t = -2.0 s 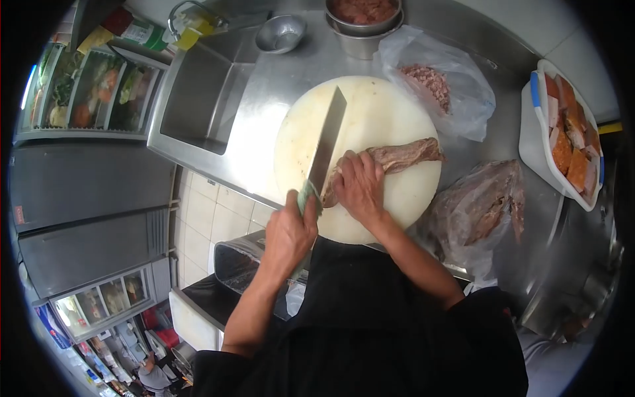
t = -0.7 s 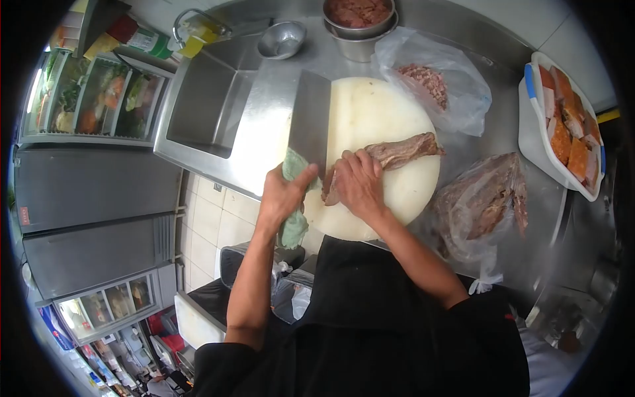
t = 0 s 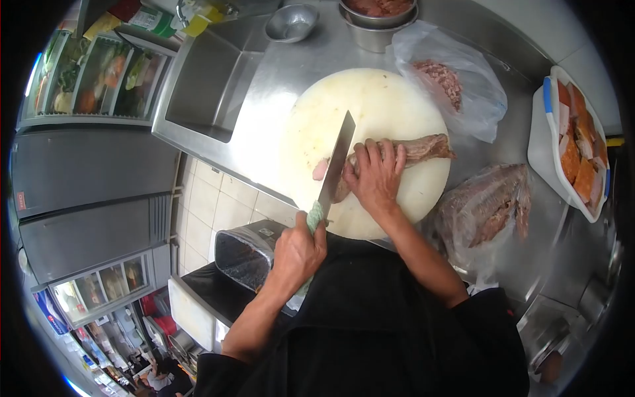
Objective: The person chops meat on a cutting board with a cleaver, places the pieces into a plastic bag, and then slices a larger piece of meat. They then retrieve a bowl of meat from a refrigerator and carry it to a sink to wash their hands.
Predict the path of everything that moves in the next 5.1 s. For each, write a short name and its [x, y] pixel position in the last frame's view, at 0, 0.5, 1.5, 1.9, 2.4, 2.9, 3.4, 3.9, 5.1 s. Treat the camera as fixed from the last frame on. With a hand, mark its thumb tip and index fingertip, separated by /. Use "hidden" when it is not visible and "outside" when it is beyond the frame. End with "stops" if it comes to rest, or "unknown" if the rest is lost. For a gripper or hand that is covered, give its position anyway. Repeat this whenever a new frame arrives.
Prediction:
cleaver with green cloth-wrapped handle: [334, 169] [336, 180] [334, 188] [339, 182] [322, 152] [300, 118] [321, 118] [361, 98] hidden
left hand: [320, 221]/[307, 223] [324, 234]/[310, 232] [324, 238]/[312, 237] [329, 231]/[318, 231] [336, 166]/[323, 160] [271, 250]/[258, 240] [267, 207]/[258, 195] [335, 158]/[326, 153] unknown
right hand: [350, 162]/[359, 144] [350, 160]/[359, 149] [353, 160]/[359, 146] [353, 162]/[357, 149] [365, 155]/[368, 142] [338, 178]/[340, 161] [355, 161]/[362, 147] [371, 177]/[375, 157] unknown

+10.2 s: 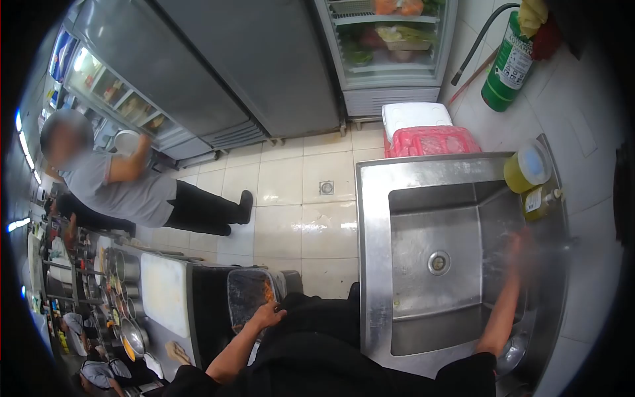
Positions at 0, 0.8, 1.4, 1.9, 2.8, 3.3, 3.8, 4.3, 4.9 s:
solid gray refrigerator door: [268, 60] [268, 60] [240, 24] [202, 44] [172, 93] [174, 83] [191, 47] hidden hidden
left hand: [286, 309]/[278, 301] [282, 45]/[277, 48] outside [183, 67]/[191, 63] [124, 123]/[123, 119] [131, 115]/[133, 107] [177, 64]/[187, 64] [305, 58]/[298, 53] [407, 163]/[406, 162]
right hand: [512, 234]/[514, 231] [501, 295]/[503, 294] [421, 334]/[424, 333] [424, 258]/[426, 261] [415, 224]/[415, 229] [427, 227]/[423, 235] [418, 254]/[414, 253] [416, 262]/[409, 267] [422, 315]/[416, 315]

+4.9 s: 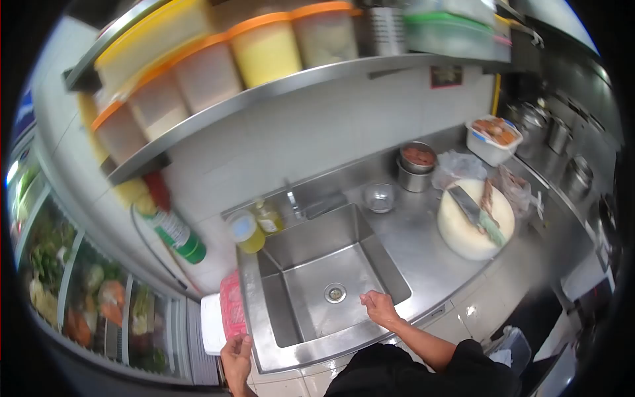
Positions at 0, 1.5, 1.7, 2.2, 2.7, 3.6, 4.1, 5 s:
left hand: [248, 336]/[249, 337] [376, 310]/[365, 312] [371, 317]/[361, 319] [421, 339]/[412, 333] [437, 396]/[439, 386] unknown
right hand: [362, 296]/[365, 300] [434, 232]/[435, 219] [407, 174]/[408, 156] [436, 307]/[440, 307] outside unknown

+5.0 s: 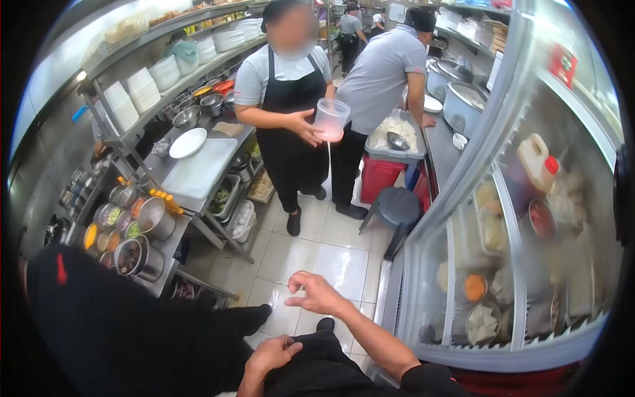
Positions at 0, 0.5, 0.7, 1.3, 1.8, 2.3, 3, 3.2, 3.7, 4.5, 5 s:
left hand: [302, 343]/[292, 343] [345, 260]/[334, 261] [331, 272]/[321, 278] [297, 277]/[294, 289] [233, 213]/[230, 221] [259, 134]/[258, 137] [267, 113]/[264, 118] [291, 85]/[289, 90] [306, 83]/[302, 88] [328, 18]/[324, 14] [324, 21]/[321, 22]
right hand: [291, 296]/[300, 291] [350, 259]/[355, 259] [350, 267]/[354, 263] [253, 239]/[255, 238] [255, 224]/[260, 225] [299, 199]/[306, 200] [297, 135]/[304, 144] [308, 138]/[317, 146] [328, 119]/[332, 123] [354, 102]/[357, 105] [346, 77]/[349, 79]

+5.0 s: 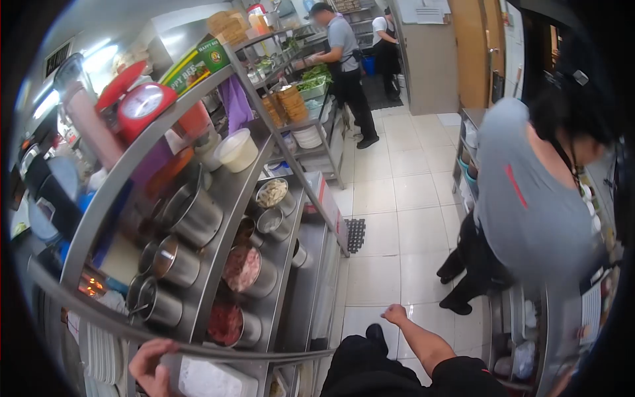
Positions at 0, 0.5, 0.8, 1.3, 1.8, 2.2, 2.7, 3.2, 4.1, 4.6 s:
black thermos bottle: [55, 206] [55, 206] [55, 206] [25, 211] [247, 177] [304, 178] [299, 190] [285, 217] [256, 232] [236, 212]
black thermos lid with orange button: [35, 171] [35, 171] [35, 171] hidden [221, 98] [281, 86] [277, 102] [254, 159] [252, 153] [263, 146]
left hand: [163, 367]/[164, 346] [52, 273]/[45, 250] unknown
right hand: [379, 314]/[387, 312] [408, 272]/[415, 274] [413, 246]/[407, 242] [325, 177]/[328, 177] [239, 105]/[212, 95] [267, 76]/[260, 109] [284, 107]/[270, 121] [270, 153]/[228, 152] [265, 159]/[221, 152] [278, 154]/[238, 148]

